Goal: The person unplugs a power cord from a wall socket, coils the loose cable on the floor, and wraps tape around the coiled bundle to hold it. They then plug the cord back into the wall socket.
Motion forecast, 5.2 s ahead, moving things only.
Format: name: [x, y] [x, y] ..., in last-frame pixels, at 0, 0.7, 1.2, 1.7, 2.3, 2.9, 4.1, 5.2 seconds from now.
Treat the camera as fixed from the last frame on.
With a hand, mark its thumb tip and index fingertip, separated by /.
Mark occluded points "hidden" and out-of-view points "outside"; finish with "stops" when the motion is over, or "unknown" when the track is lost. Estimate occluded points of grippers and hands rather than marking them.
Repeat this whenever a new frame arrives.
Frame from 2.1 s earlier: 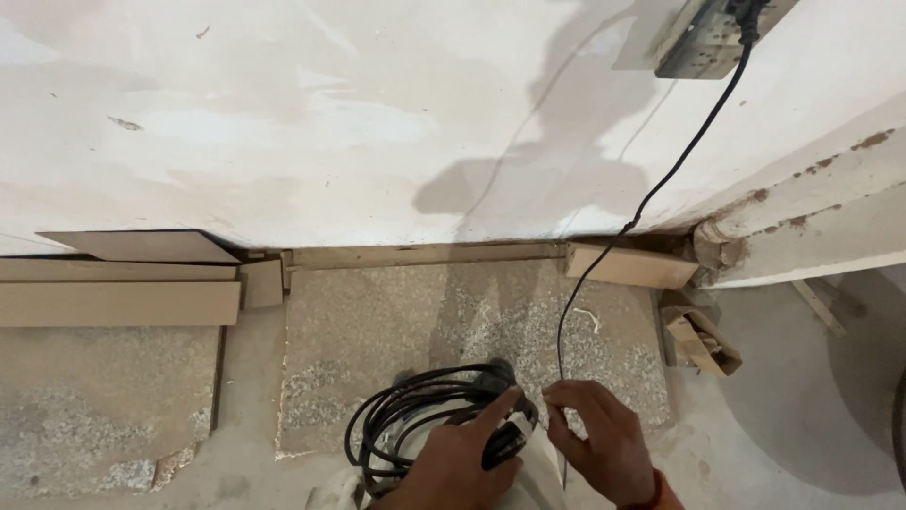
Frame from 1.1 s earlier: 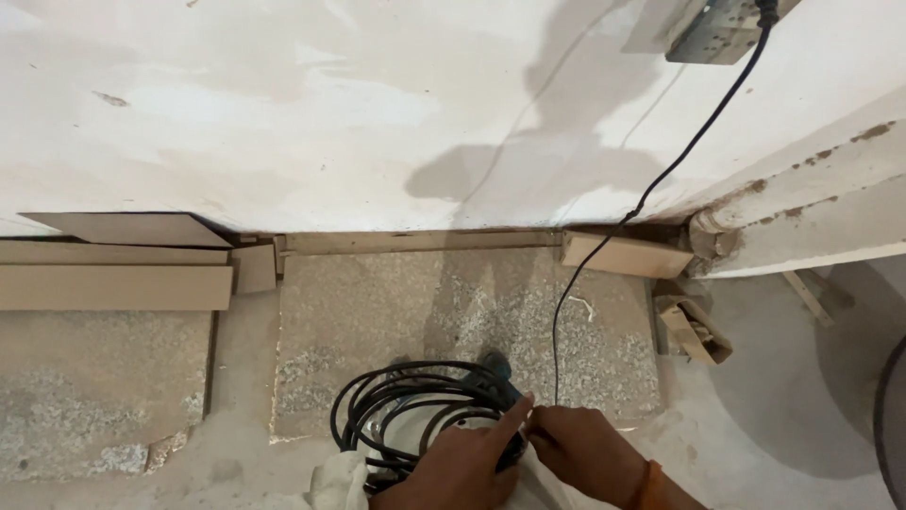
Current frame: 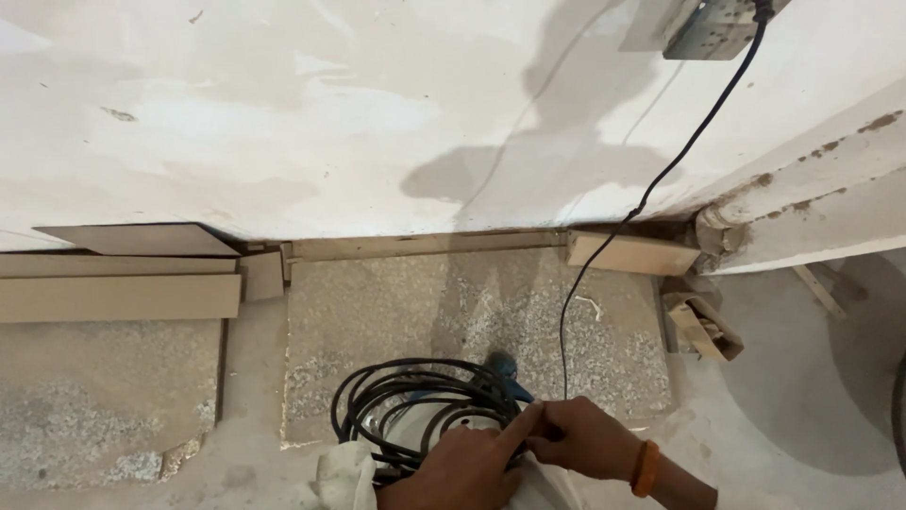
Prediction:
coiled black power cable: [422, 411] [424, 409] [440, 414] [498, 426] [489, 450] [480, 425] [507, 415] [498, 409]
left hand: [513, 481]/[532, 397] [515, 475]/[522, 389] [500, 448]/[494, 372] [482, 471]/[506, 423] [452, 480]/[493, 435] [473, 460]/[480, 425] [476, 458]/[487, 434] [467, 453]/[477, 431]
right hand: [531, 442]/[541, 438] [519, 441]/[537, 434] [579, 395]/[570, 377] [528, 434]/[541, 370] [530, 452]/[510, 413] [520, 434]/[500, 403] [507, 428]/[507, 424] [498, 425]/[497, 418]

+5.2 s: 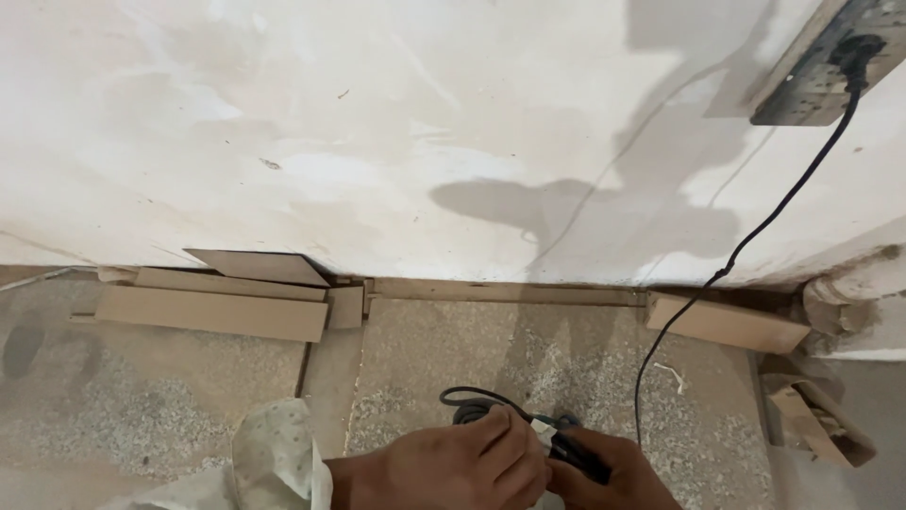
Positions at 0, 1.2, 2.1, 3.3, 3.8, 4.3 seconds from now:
coiled black power cable: [549, 442] [542, 451] [532, 455] [533, 430] stops
left hand: [513, 474]/[524, 453] [522, 457]/[516, 444] [506, 460]/[519, 390] [553, 471]/[531, 409] [547, 472]/[525, 415] [528, 457]/[511, 383]
right hand: [550, 463]/[550, 457] [531, 497]/[540, 471] [564, 451]/[559, 423] unknown

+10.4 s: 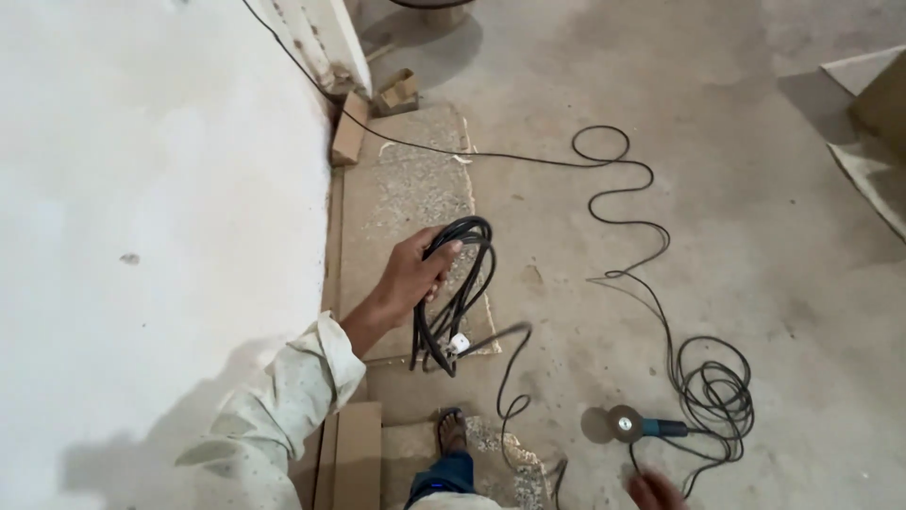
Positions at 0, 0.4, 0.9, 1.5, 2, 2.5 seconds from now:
coiled black power cable: [456, 288] [467, 212] [463, 150] [474, 110] [467, 47] [455, 25]
left hand: [458, 248]/[461, 242] [463, 179]/[477, 167] [476, 89]/[468, 83] [455, 28]/[461, 38] outside outside
right hand: [621, 451]/[625, 440] [483, 308]/[495, 276] [578, 199]/[581, 192] [537, 164]/[537, 163] [488, 103]/[487, 99] [510, 45]/[502, 46]

